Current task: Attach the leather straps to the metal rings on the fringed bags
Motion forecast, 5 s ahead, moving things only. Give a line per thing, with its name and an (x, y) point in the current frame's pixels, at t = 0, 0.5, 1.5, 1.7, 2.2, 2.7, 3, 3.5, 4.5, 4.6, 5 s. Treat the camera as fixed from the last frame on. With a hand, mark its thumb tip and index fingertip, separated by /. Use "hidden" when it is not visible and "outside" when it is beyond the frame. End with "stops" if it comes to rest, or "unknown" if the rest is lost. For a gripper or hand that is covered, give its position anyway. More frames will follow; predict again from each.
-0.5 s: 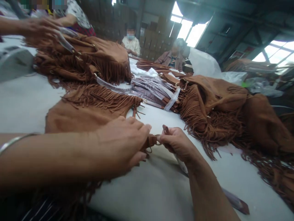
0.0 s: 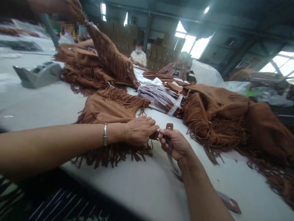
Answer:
plastic-wrapped leather strap: (179, 175) (175, 163) (190, 163) (189, 161) (186, 161) (181, 160) (179, 159) (182, 157) (180, 155) (179, 156) (194, 156)
left hand: (152, 140)/(155, 133) (164, 140)/(152, 135) (160, 143)/(154, 139) (160, 143)/(154, 139) (159, 147)/(154, 141) (158, 145)/(155, 140) (158, 150)/(155, 143) (153, 145)/(152, 141) (153, 147)/(149, 138) (154, 152)/(148, 140) (155, 156)/(150, 146)
right hand: (159, 131)/(160, 137) (162, 121)/(157, 133) (163, 142)/(163, 146) (163, 145)/(162, 150) (159, 147)/(160, 154) (158, 141)/(161, 146) (157, 141)/(161, 144) (161, 137)/(166, 144) (160, 137)/(164, 144) (159, 138)/(163, 144) (154, 141)/(159, 146)

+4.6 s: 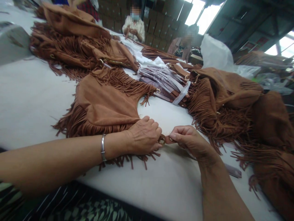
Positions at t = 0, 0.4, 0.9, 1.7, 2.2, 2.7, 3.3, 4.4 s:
plastic-wrapped leather strap: (195, 157) (216, 160) (210, 144) (204, 170) (191, 164) (199, 160) (186, 184) (193, 157)
left hand: (163, 148)/(155, 135) (164, 153)/(157, 141) (160, 151)/(151, 134) (163, 144)/(152, 131) (161, 138)/(156, 131) (159, 142)/(155, 135) (161, 137)/(155, 133) (159, 150)/(158, 139)
right hand: (170, 135)/(174, 141) (165, 139)/(169, 143) (164, 136)/(167, 142) (160, 130)/(162, 142) (164, 129)/(165, 142) (168, 136)/(174, 144) (171, 131)/(171, 138) (162, 125)/(168, 134)

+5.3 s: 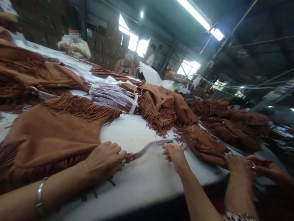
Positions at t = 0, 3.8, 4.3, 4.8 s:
brown fringed suede bag: (57, 141) (60, 91) (71, 118) (81, 144)
left hand: (120, 160)/(121, 159) (133, 105)/(134, 104) unknown

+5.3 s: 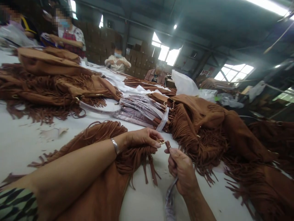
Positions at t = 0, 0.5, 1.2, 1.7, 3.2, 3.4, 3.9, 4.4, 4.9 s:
brown fringed suede bag: (99, 190) (88, 203) (72, 217) outside outside outside outside stops
plastic-wrapped leather strap: (169, 200) (173, 208) (166, 220) outside outside outside outside outside outside
left hand: (161, 147)/(162, 142) (164, 155)/(159, 146) (162, 162)/(157, 153) (153, 160)/(153, 153) (152, 179)/(146, 170) (151, 180)/(146, 170) (149, 189)/(144, 177) (142, 190)/(140, 180) (145, 194)/(146, 180)
right hand: (171, 148)/(167, 152) (171, 148)/(173, 153) (161, 153)/(165, 156) (157, 152)/(160, 158) (157, 159)/(163, 170) (157, 159)/(165, 170) (157, 164)/(165, 175) (155, 169)/(164, 181) (154, 169)/(165, 180)

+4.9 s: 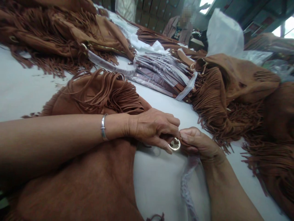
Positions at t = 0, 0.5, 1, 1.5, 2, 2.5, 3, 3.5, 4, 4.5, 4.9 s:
brown fringed suede bag: (90, 167) (91, 163) (88, 164) (92, 161) (89, 164) (90, 158) (93, 158) (93, 156) (91, 152) stops
plastic-wrapped leather strap: (186, 187) (186, 187) (186, 191) (185, 186) (184, 190) (183, 181) (174, 170) (180, 172) (185, 171) (184, 172) (181, 171)
left hand: (172, 154)/(172, 143) (176, 157)/(170, 145) (171, 158)/(172, 146) (176, 158)/(171, 143) (172, 156)/(171, 143) (172, 145)/(174, 128) (174, 128)/(171, 120) (178, 132)/(186, 116) (176, 129)/(178, 116) (177, 130)/(177, 118) (175, 134)/(175, 124)
right hand: (182, 135)/(190, 145) (183, 136)/(190, 147) (181, 138)/(188, 150) (183, 135)/(186, 146) (183, 135)/(187, 147) (177, 133)/(178, 137) (179, 120)/(182, 128) (182, 122)/(182, 127) (193, 116)/(183, 127) (190, 117)/(181, 127) (185, 119)/(182, 130)

